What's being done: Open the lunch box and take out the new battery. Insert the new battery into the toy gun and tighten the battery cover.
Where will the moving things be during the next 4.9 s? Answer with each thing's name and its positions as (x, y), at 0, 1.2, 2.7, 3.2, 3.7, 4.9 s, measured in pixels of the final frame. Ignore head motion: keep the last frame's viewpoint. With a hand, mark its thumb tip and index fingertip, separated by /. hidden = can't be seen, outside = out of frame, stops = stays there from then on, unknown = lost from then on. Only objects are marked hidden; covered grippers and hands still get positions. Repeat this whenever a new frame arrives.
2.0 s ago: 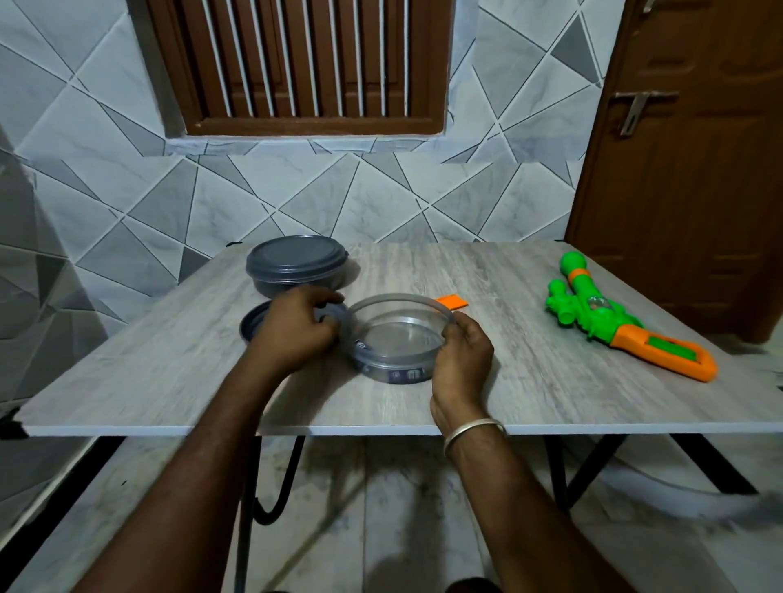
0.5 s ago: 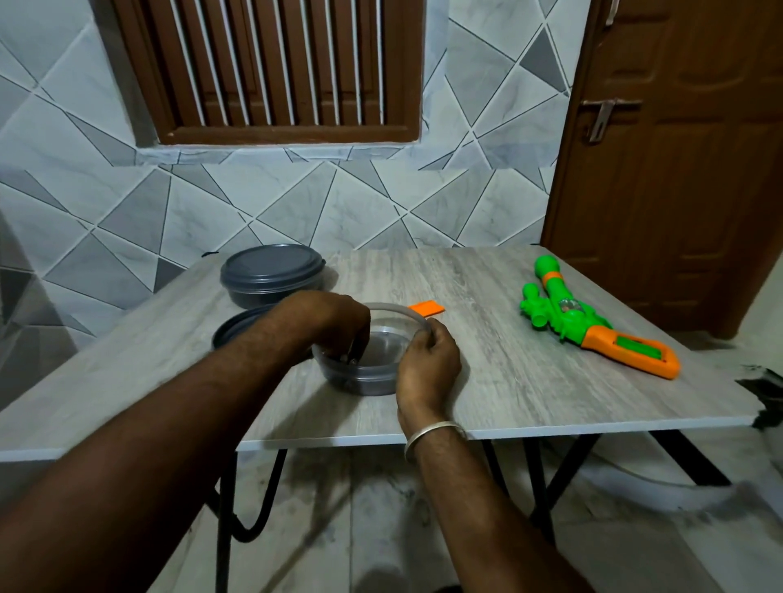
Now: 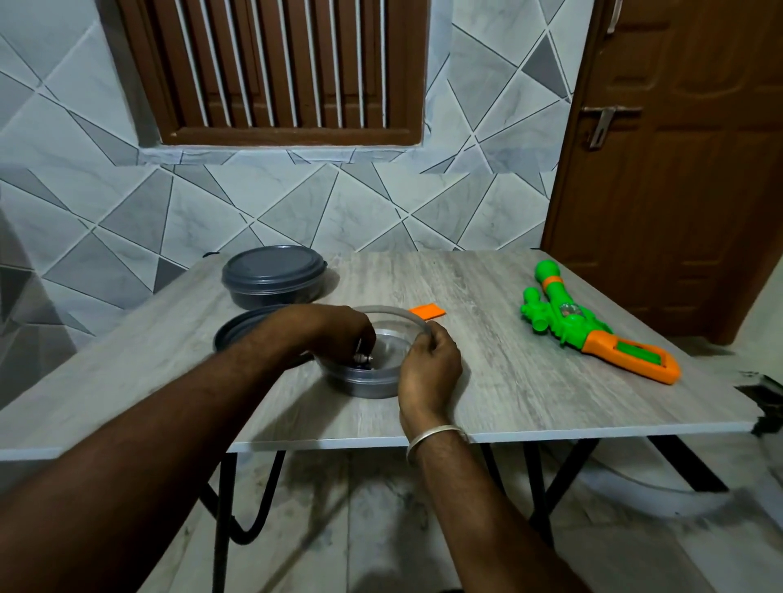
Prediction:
green and orange toy gun: (570, 322) (570, 322) (589, 287) (608, 270) (603, 287) (607, 299)
blue AA battery: hidden (548, 318) (565, 296) (532, 289) (524, 336) hidden
blue AA battery: hidden (530, 313) (544, 303) (511, 298) (512, 357) (557, 330)
left hand: (359, 360)/(367, 355) (552, 313)/(555, 314) (568, 308)/(567, 295) (536, 298)/(533, 292) (528, 340)/(536, 341) (577, 343)/(572, 331)
right hand: (431, 335)/(423, 319) (636, 303)/(637, 296) (603, 334)/(584, 327) (585, 341)/(578, 302) (583, 315)/(554, 326) (576, 319)/(558, 309)

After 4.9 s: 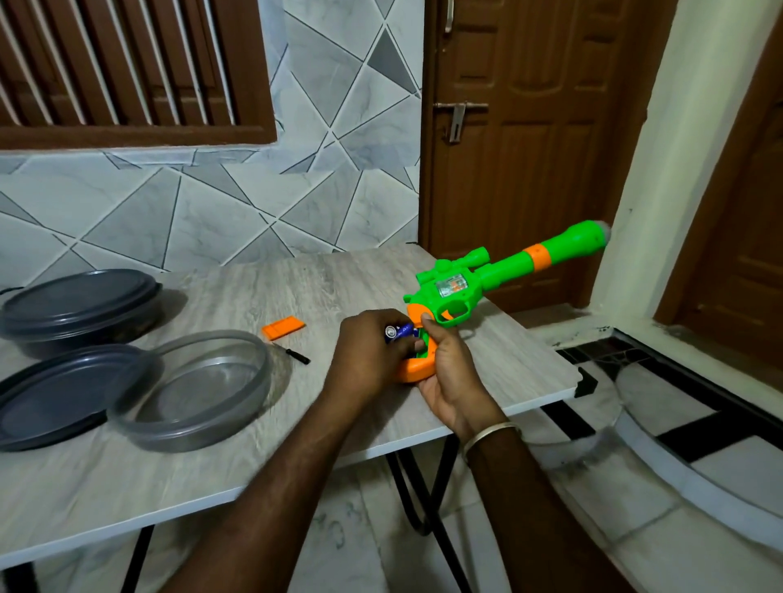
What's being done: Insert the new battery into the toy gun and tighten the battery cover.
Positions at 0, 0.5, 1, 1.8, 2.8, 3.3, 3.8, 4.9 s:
blue AA battery: (399, 331) (386, 336) (392, 319) (372, 329) (387, 332) (383, 338) (359, 355) (390, 339)
left hand: (418, 342)/(413, 330) (407, 345)/(411, 327) (408, 325)/(403, 329) (408, 346)/(399, 333) (419, 342)/(414, 341) (408, 346)/(408, 330) (371, 335)/(383, 333) (418, 341)/(414, 332)
right hand: (418, 316)/(407, 307) (415, 315)/(401, 308) (411, 315)/(400, 306) (414, 318)/(404, 307) (415, 320)/(406, 309) (411, 320)/(401, 312) (415, 324)/(398, 329) (414, 321)/(397, 317)

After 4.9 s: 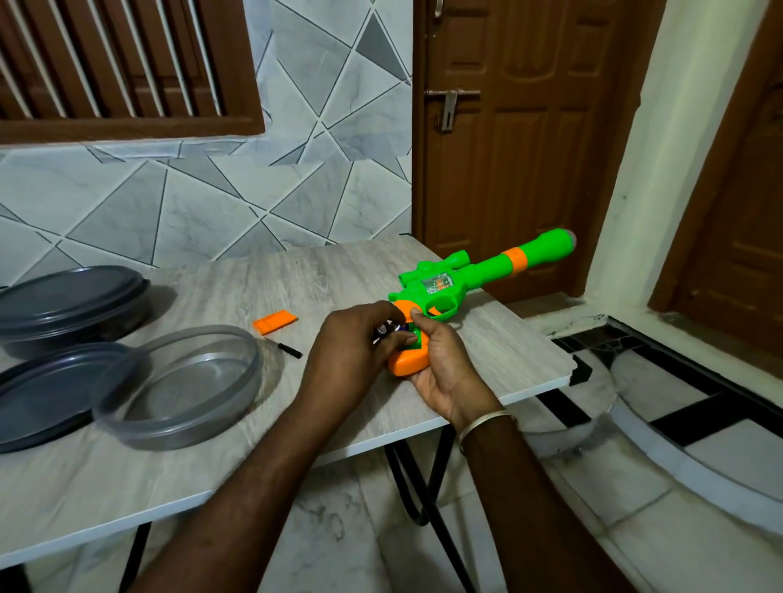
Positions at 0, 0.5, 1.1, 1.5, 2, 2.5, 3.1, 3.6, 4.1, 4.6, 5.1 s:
blue AA battery: (383, 330) (385, 350) (370, 350) (361, 349) (350, 349) (387, 317) (407, 336) (411, 330) (414, 325) hidden hidden
left hand: (411, 331)/(407, 323) (408, 344)/(412, 337) (404, 336)/(409, 331) (402, 343)/(410, 338) (355, 329)/(367, 311) (394, 331)/(381, 311) (415, 339)/(414, 329) (419, 345)/(427, 330) (415, 343)/(421, 335) (409, 346)/(422, 337) (410, 330)/(426, 321)

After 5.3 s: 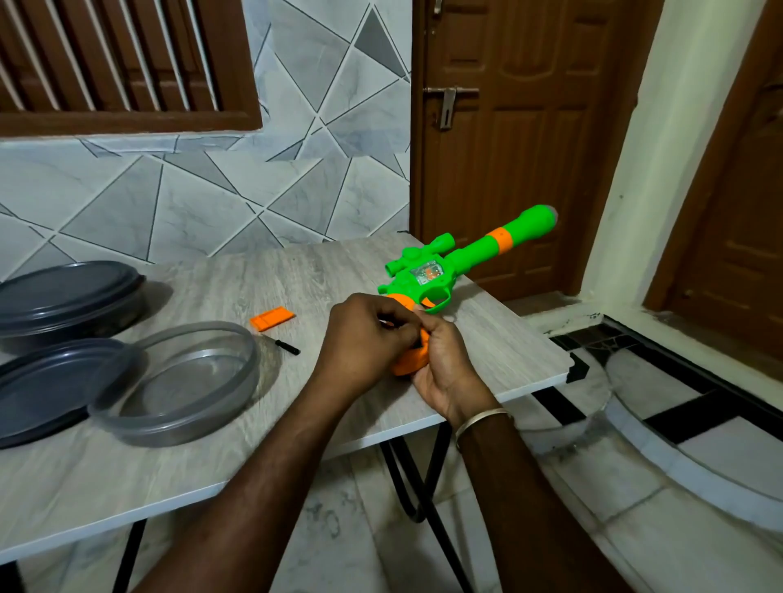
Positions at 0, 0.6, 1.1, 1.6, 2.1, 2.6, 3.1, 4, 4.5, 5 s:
green and orange toy gun: (427, 276) (428, 276) (427, 276) (426, 276) (426, 278) (423, 278) (392, 263) (365, 260) (361, 256) (394, 246)
blue AA battery: hidden hidden (401, 341) (403, 342) hidden hidden hidden (352, 313) (349, 314) (374, 312)
blue AA battery: hidden (411, 323) (404, 316) (413, 335) (417, 342) (418, 342) (396, 331) (364, 310) (360, 311) (385, 309)
orange battery cover: (272, 319) (272, 319) (272, 319) (272, 319) (272, 319) (272, 319) (272, 319) (282, 312) (272, 265) (348, 307)
left hand: (412, 329)/(420, 324) (415, 335)/(400, 324) (404, 310)/(395, 303) (410, 309)/(410, 318) (409, 323)/(404, 333) (406, 336)/(410, 337) (380, 320)/(388, 319) (280, 315)/(266, 306) (269, 268)/(262, 277) (341, 308)/(339, 305)
right hand: (411, 307)/(387, 306) (411, 311)/(387, 307) (410, 307)/(389, 299) (409, 309)/(391, 301) (409, 311)/(392, 306) (411, 309)/(392, 308) (386, 297)/(368, 291) (358, 285)/(331, 298) (355, 284)/(329, 297) (383, 279)/(362, 281)

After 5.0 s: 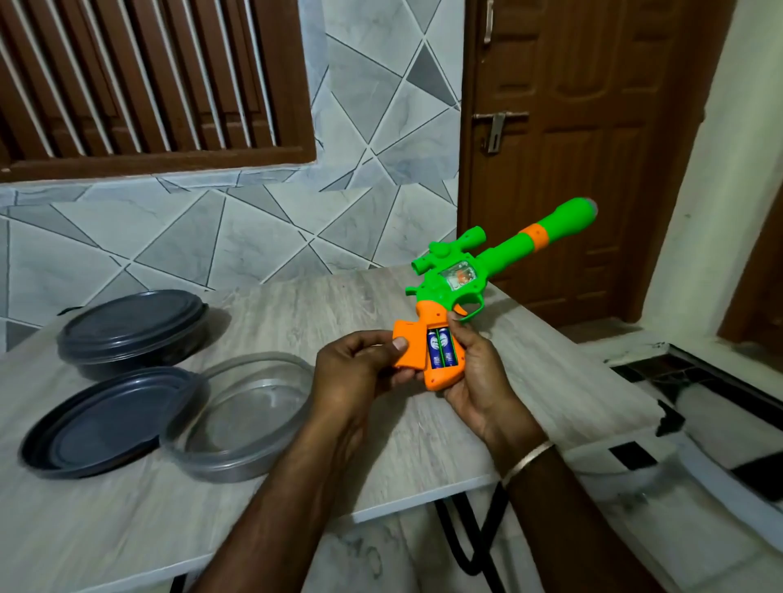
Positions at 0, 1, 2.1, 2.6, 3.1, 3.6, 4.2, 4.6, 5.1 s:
green and orange toy gun: (456, 280) (463, 292) (477, 296) (480, 298) (482, 299) (485, 302) (488, 305) (485, 303) (479, 304)
orange battery cover: (410, 345) (436, 361) (450, 360) stops
left hand: (402, 345)/(400, 342) (430, 352)/(422, 364) (360, 370)/(359, 364) (359, 352)/(362, 352) (361, 358)/(367, 359) (347, 366)/(354, 364) (388, 348)/(362, 359) (412, 356)/(351, 341) (398, 365)/(331, 349)
right hand: (445, 315)/(421, 315) (443, 322)/(427, 319) (450, 325)/(434, 329) (452, 324)/(439, 328) (452, 325)/(434, 332) (455, 324)/(439, 330) (458, 327)/(440, 333) (455, 326)/(438, 335) (451, 327)/(434, 332)

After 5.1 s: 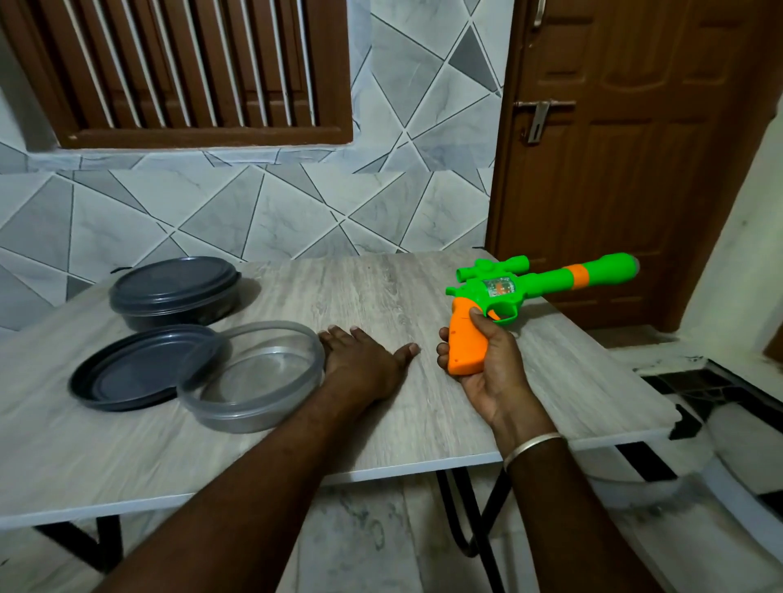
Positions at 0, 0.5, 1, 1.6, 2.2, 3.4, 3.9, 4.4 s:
green and orange toy gun: (498, 290) (501, 291) (499, 292) (495, 292) (494, 290) (490, 282) (483, 280) (490, 279)
left hand: (412, 344)/(350, 323) (404, 344)/(337, 326) (347, 341)/(358, 344) (350, 328)/(357, 330) (414, 337)/(420, 328) (430, 332)/(435, 318) (430, 329)/(426, 315) (441, 334)/(430, 323)
right hand: (467, 310)/(450, 314) (467, 310)/(450, 315) (467, 309)/(450, 317) (465, 310)/(449, 315) (465, 311)/(448, 314) (444, 317)/(444, 316) (443, 320)/(441, 313) (451, 312)/(445, 314)

